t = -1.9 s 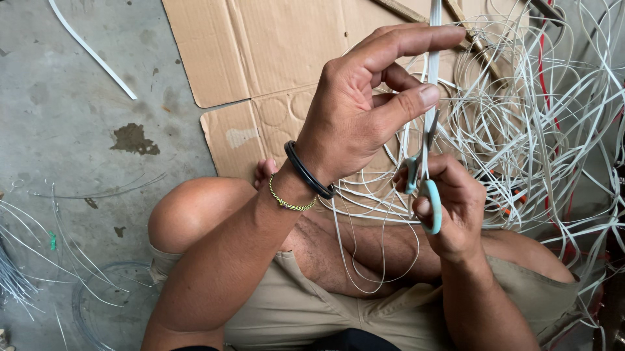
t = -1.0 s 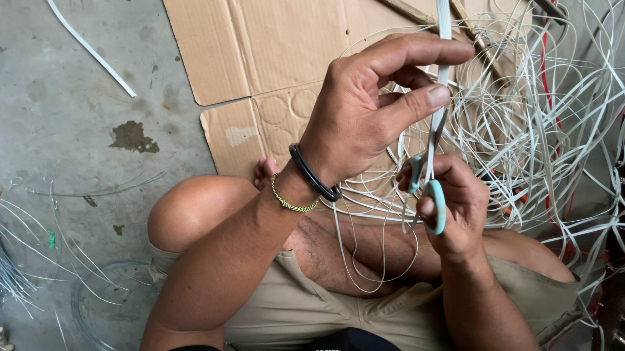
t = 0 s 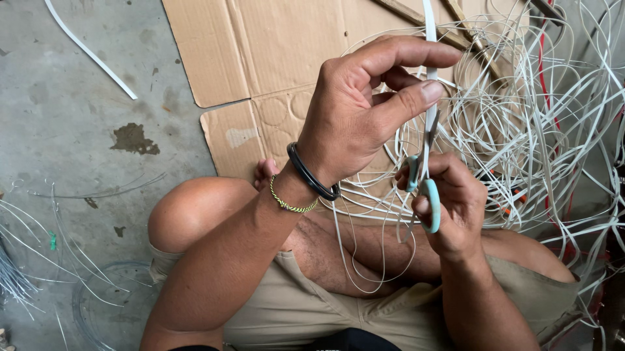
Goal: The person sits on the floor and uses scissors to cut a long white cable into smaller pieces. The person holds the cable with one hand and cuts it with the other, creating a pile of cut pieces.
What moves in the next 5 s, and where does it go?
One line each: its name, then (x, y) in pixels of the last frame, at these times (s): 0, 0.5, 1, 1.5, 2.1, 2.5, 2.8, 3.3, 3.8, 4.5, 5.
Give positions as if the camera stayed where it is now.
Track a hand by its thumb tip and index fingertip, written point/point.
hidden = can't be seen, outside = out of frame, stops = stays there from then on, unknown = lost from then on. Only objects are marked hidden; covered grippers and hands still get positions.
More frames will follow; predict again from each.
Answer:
scissors with light blue handles: (425, 169) (418, 164) (426, 168) (422, 164) (427, 169) (422, 162) (413, 164) (418, 165) stops
long flat white cable: (432, 76) (421, 83) (436, 77) (427, 67) (436, 76) (430, 65) (414, 76) (415, 77) (432, 72) (428, 64) (420, 86)
left hand: (435, 91)/(443, 66) (426, 67)/(435, 34) (433, 94)/(446, 58) (426, 77)/(437, 19) (440, 90)/(449, 66) (431, 79)/(441, 49) (413, 48)/(421, 19) (416, 53)/(421, 22) (433, 84)/(445, 51) (431, 75)/(440, 35) (423, 60)/(434, 46)
right hand: (418, 200)/(415, 177) (412, 188)/(415, 184) (420, 199)/(414, 177) (416, 190)/(418, 181) (422, 201)/(414, 171) (417, 190)/(418, 181) (410, 193)/(413, 182) (414, 195)/(410, 175) (416, 195)/(412, 172) (418, 193)/(414, 178) (412, 195)/(413, 182)

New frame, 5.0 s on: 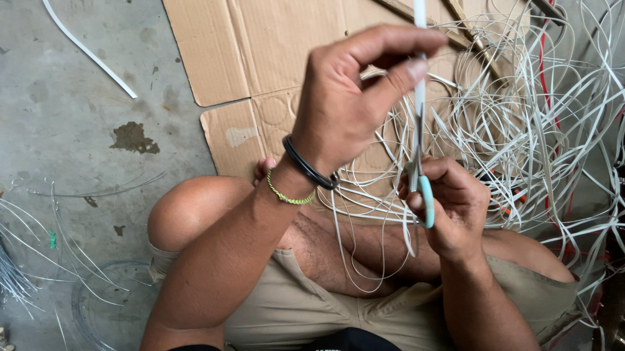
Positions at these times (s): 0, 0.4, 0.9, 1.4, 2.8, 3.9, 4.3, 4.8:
long flat white cable: (420, 86) (435, 72) (418, 80) (434, 69) (431, 68) (435, 73) (421, 87) (430, 72)
left hand: (423, 60)/(434, 46) (435, 82)/(448, 62) (426, 55)/(431, 28) (436, 82)/(447, 55) (437, 82)/(447, 49) (438, 86)/(446, 57) (426, 68)/(434, 36) (434, 85)/(442, 57)

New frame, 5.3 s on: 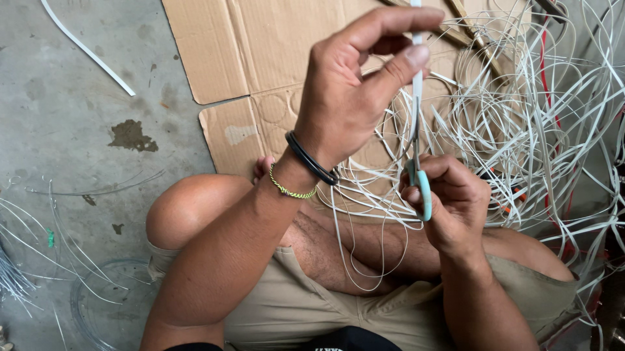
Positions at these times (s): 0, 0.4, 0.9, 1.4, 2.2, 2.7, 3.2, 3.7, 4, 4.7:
long flat white cable: (418, 78) (435, 70) (423, 84) (434, 71) (433, 71) (429, 66) (434, 67) (424, 86) (425, 61) (421, 79)
left hand: (424, 55)/(431, 28) (438, 82)/(445, 57) (429, 64)/(436, 36) (439, 81)/(446, 60) (435, 83)/(443, 58) (431, 76)/(441, 54) (435, 81)/(443, 55) (427, 66)/(435, 35) (428, 72)/(434, 43) (429, 58)/(435, 27)
right hand: (410, 190)/(415, 180) (422, 197)/(414, 172) (415, 188)/(417, 180) (419, 196)/(414, 174) (420, 194)/(415, 173) (416, 187)/(417, 178) (420, 193)/(417, 174) (414, 188)/(416, 180) (416, 190)/(414, 174) (414, 185)/(417, 178)

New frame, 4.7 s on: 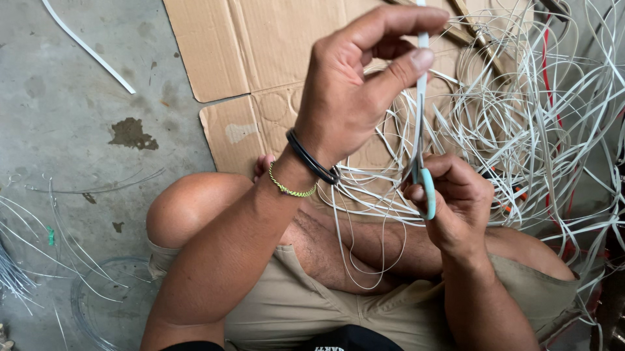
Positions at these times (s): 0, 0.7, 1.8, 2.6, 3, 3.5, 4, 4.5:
long flat white cable: (422, 78) (434, 64) (425, 59) (430, 63) (415, 77) (431, 63) (431, 67) (436, 70)
left hand: (430, 57)/(436, 26) (434, 78)/(443, 52) (427, 70)/(433, 36) (435, 73)/(445, 54) (416, 49)/(424, 16) (430, 77)/(437, 47) (429, 76)/(437, 48) (435, 83)/(444, 54)

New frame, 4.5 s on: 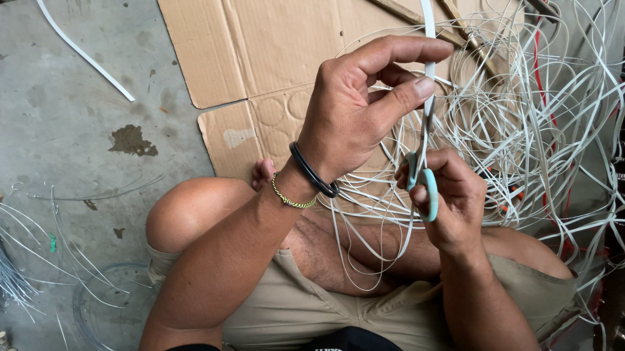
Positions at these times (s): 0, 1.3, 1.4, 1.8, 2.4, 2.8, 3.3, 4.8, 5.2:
long flat white cable: (430, 72) (416, 61) (410, 79) (414, 86) (418, 65) (413, 62) (430, 70) (411, 77) (431, 74)
left hand: (429, 85)/(437, 57) (419, 71)/(427, 44) (415, 59)/(420, 30) (419, 69)/(424, 41) (425, 77)/(430, 50) (420, 74)/(425, 41) (430, 84)/(439, 60) (418, 51)/(422, 25) (433, 84)/(439, 68)

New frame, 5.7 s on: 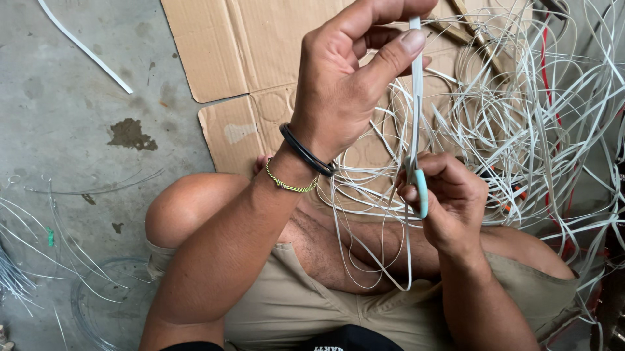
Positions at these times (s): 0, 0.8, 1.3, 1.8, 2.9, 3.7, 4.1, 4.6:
scissors with light blue handles: (415, 158) (423, 163) (420, 157) (428, 164) (424, 161) (417, 160) (426, 161) (425, 161)
long flat white cable: (417, 72) (433, 68) (426, 55) (438, 67) (428, 82) (420, 79) (438, 67) (432, 86)
left hand: (420, 37)/(428, 10) (434, 80)/(445, 57) (428, 67)/(434, 25) (443, 79)/(448, 54) (435, 56)/(439, 41) (428, 52)/(432, 22) (442, 79)/(449, 58) (437, 67)/(444, 37)
right hand: (407, 186)/(412, 178) (416, 194)/(412, 167) (414, 185)/(417, 177) (424, 197)/(415, 167) (416, 188)/(416, 171) (412, 187)/(413, 178) (419, 191)/(416, 170) (418, 190)/(417, 172)

